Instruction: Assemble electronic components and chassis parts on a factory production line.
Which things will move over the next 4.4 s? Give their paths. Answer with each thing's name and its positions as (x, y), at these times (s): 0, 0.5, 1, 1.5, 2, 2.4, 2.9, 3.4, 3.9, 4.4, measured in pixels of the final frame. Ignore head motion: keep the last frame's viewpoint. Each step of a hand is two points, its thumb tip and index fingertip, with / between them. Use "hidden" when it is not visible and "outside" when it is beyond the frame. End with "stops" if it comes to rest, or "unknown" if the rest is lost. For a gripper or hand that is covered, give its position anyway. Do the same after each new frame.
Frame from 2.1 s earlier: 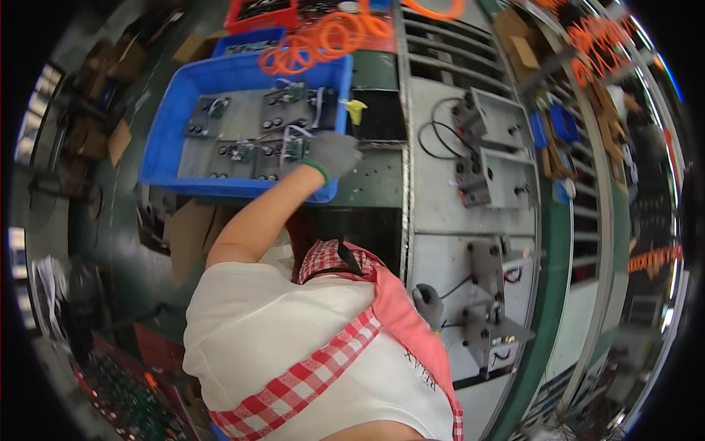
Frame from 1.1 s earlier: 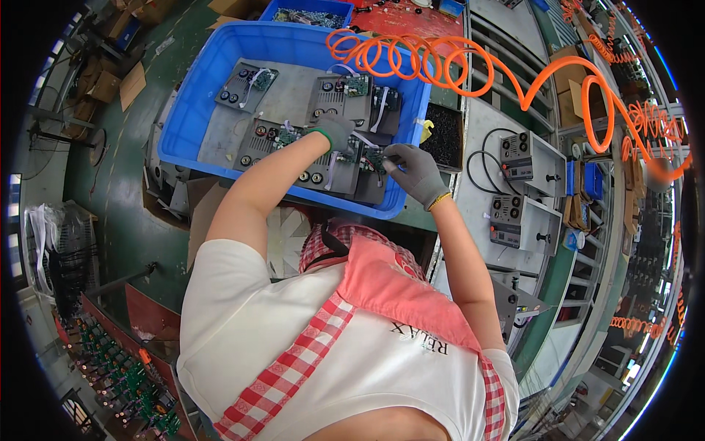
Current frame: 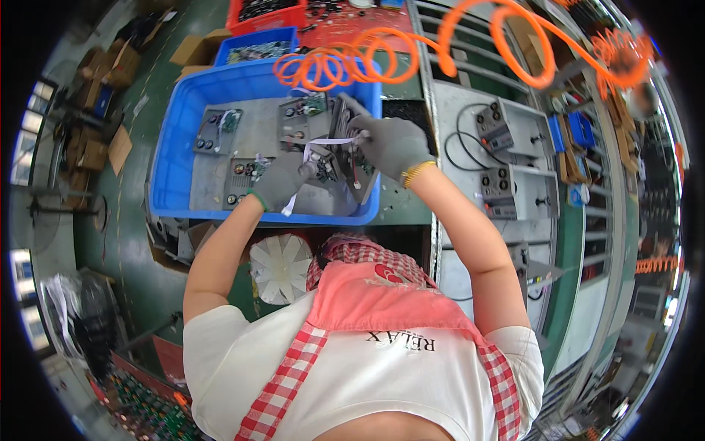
gray welder front panel with circuit board: (350, 149) (545, 293) (538, 373) (569, 359) (550, 294) (543, 277) (544, 277) (549, 281) stops
gray welder front panel with circuit board: (316, 183) (454, 235) (487, 304) (486, 307) (486, 307) (486, 307) (486, 307) (486, 307) (486, 307) (479, 302)
left hand: (308, 169)/(304, 169) (460, 245)/(445, 251) (502, 315)/(520, 297) (564, 325)/(555, 310) (544, 277)/(530, 264) (537, 261)/(522, 252) (540, 258)/(521, 251) (540, 263)/(529, 254) (522, 227)/(511, 234) (445, 291)/(449, 290)
right hand: (365, 142)/(361, 130) (559, 331)/(560, 318) (537, 409)/(538, 396) (549, 403)/(561, 377) (550, 315)/(555, 309) (551, 295)/(554, 292) (556, 293)/(554, 286) (559, 302)/(564, 291) (547, 302)/(552, 315) (465, 344)/(470, 342)

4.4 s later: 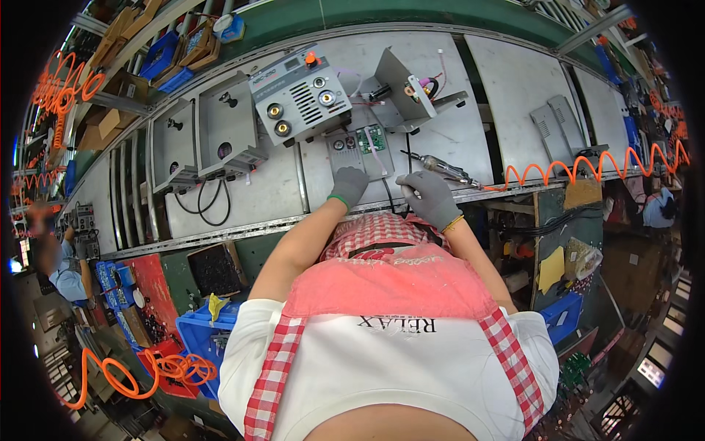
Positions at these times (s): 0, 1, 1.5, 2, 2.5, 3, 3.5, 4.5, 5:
gray welder front panel with circuit board: (360, 153) (451, 91) (419, 75) (410, 75) stops
pneumatic screwdriver: (445, 169) (445, 169) (445, 169) (445, 169) (441, 173) (461, 165) (467, 158) (535, 122) (341, 79)
left hand: (358, 187)/(358, 181) (400, 105)/(407, 101) (414, 107)/(392, 95) (401, 100)/(388, 97) (395, 112)/(379, 112) (487, 213)/(486, 198) (489, 175)/(481, 171) (346, 114)/(359, 106) (318, 101)/(336, 110)
right hand: (404, 189)/(401, 182) (500, 64)/(473, 53) (434, 51)/(432, 35) (422, 47)/(426, 45) (481, 204)/(484, 195) (508, 200)/(510, 195) (503, 169)/(509, 166) (585, 147)/(577, 98) (428, 91)/(410, 47)

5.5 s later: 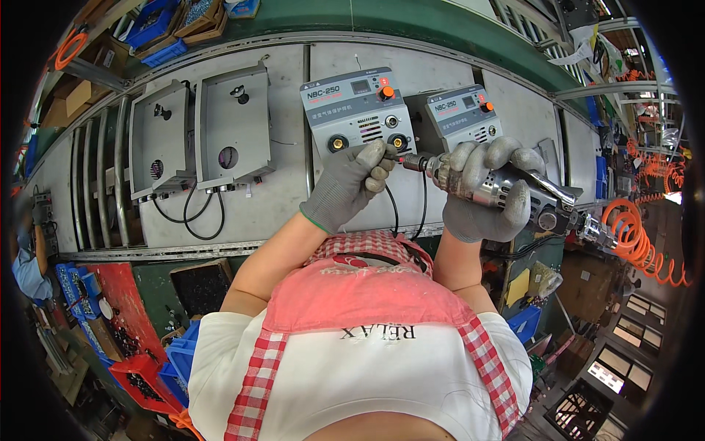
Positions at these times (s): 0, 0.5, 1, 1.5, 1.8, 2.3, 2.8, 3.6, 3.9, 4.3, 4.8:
gray welder front panel with circuit board: (467, 122) (467, 122) (467, 122) (467, 122) (467, 122) (467, 122) (467, 122) (467, 122) (450, 131) stops
pneumatic screwdriver: (504, 190) (488, 178) (443, 122) (407, 123) (396, 125) (549, 216) (583, 261) (606, 219) (594, 184) (582, 164) (574, 161)
left hand: (374, 140)/(390, 154) (371, 140)/(388, 156) (356, 77)/(336, 73) (364, 80)/(346, 82) (365, 79)/(347, 84) (305, 52)/(313, 38) (462, 153)/(469, 176) (478, 143)/(467, 145) (459, 88)/(436, 77) (465, 92)/(437, 94) (466, 92)/(437, 94)
right hand: (520, 194)/(530, 157) (516, 192)/(521, 144) (440, 136)/(445, 99) (383, 132)/(392, 102) (367, 129)/(379, 110) (563, 213)/(594, 177) (584, 259)/(605, 236) (573, 195)/(583, 175) (544, 157)/(554, 141) (537, 146)/(547, 130) (507, 130)/(515, 122)

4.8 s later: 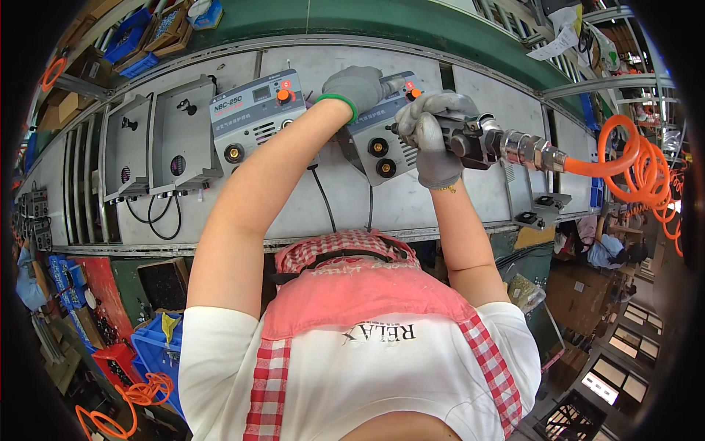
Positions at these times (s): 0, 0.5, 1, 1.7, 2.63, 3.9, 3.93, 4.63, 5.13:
gray welder front panel with circuit board: (259, 118) (259, 118) (259, 118) (259, 118) (259, 118) (259, 118) (259, 118) (265, 132) (270, 129)
pneumatic screwdriver: (463, 141) (524, 239) (384, 228) (371, 221) (421, 221) (294, 248) (293, 249) (289, 243) (287, 238)
left hand: (401, 84)/(373, 90) (475, 215)/(481, 157) (374, 227)/(375, 214) (157, 270)/(153, 268) (152, 278)/(155, 279) (243, 190)/(257, 186) (245, 191)/(258, 187) (225, 137)/(242, 128) (236, 146)/(255, 127)
right hand: (413, 118)/(425, 107) (532, 232)/(546, 176) (393, 241)/(393, 215) (381, 210)/(369, 222) (409, 235)/(428, 229) (288, 284)/(302, 253) (287, 285)/(301, 254) (277, 274)/(295, 250) (273, 264)/(293, 245)

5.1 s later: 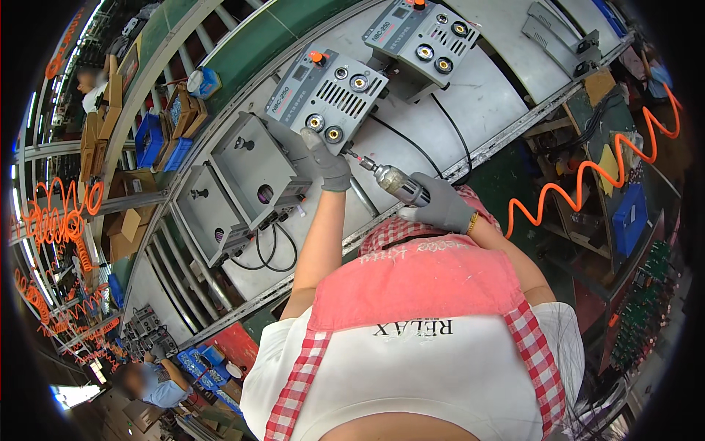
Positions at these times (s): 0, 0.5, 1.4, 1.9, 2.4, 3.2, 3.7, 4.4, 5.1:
gray welder front panel with circuit board: (327, 98) (330, 99) (324, 100) (324, 100) (324, 100) (327, 113) (318, 116) (320, 108) (320, 108)
pneumatic screwdriver: (401, 185) (406, 181) (442, 180) (452, 169) (446, 143) (434, 136) (434, 141) (481, 153) (483, 159)
left hand: (307, 132)/(314, 113) (289, 134)/(301, 113) (364, 150)/(371, 142) (377, 143)/(386, 140) (388, 101)/(386, 124) (352, 59)/(341, 66) (343, 59)/(333, 69) (377, 100)/(391, 103) (405, 108)/(415, 106)
right hand: (401, 215)/(409, 192) (410, 215)/(415, 195) (453, 213)/(450, 186) (464, 200)/(457, 179) (455, 173)/(451, 154) (439, 161)/(440, 149) (433, 154)/(428, 151) (494, 186)/(480, 165) (494, 190)/(482, 168)

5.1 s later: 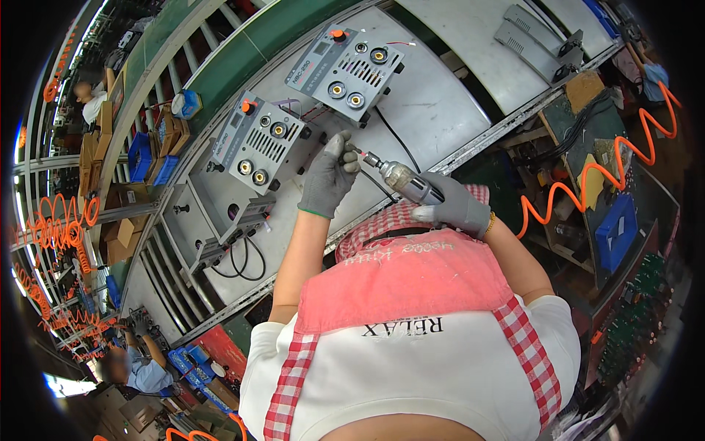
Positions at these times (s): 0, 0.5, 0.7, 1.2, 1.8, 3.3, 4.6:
pneumatic screwdriver: (410, 183) (412, 182) (414, 182) (424, 162) (424, 157) (438, 181) (462, 125)
left hand: (334, 137)/(347, 132) (338, 140)/(353, 138) (348, 142)/(359, 140) (323, 129)/(342, 135) (328, 103)/(326, 92) (365, 142)/(374, 139) (395, 89)/(403, 90)
right hand: (414, 216)/(414, 191) (416, 214)/(415, 190) (418, 212)/(418, 193) (425, 190)/(426, 173) (430, 186)/(430, 166) (440, 211)/(439, 186) (475, 150)/(463, 137)

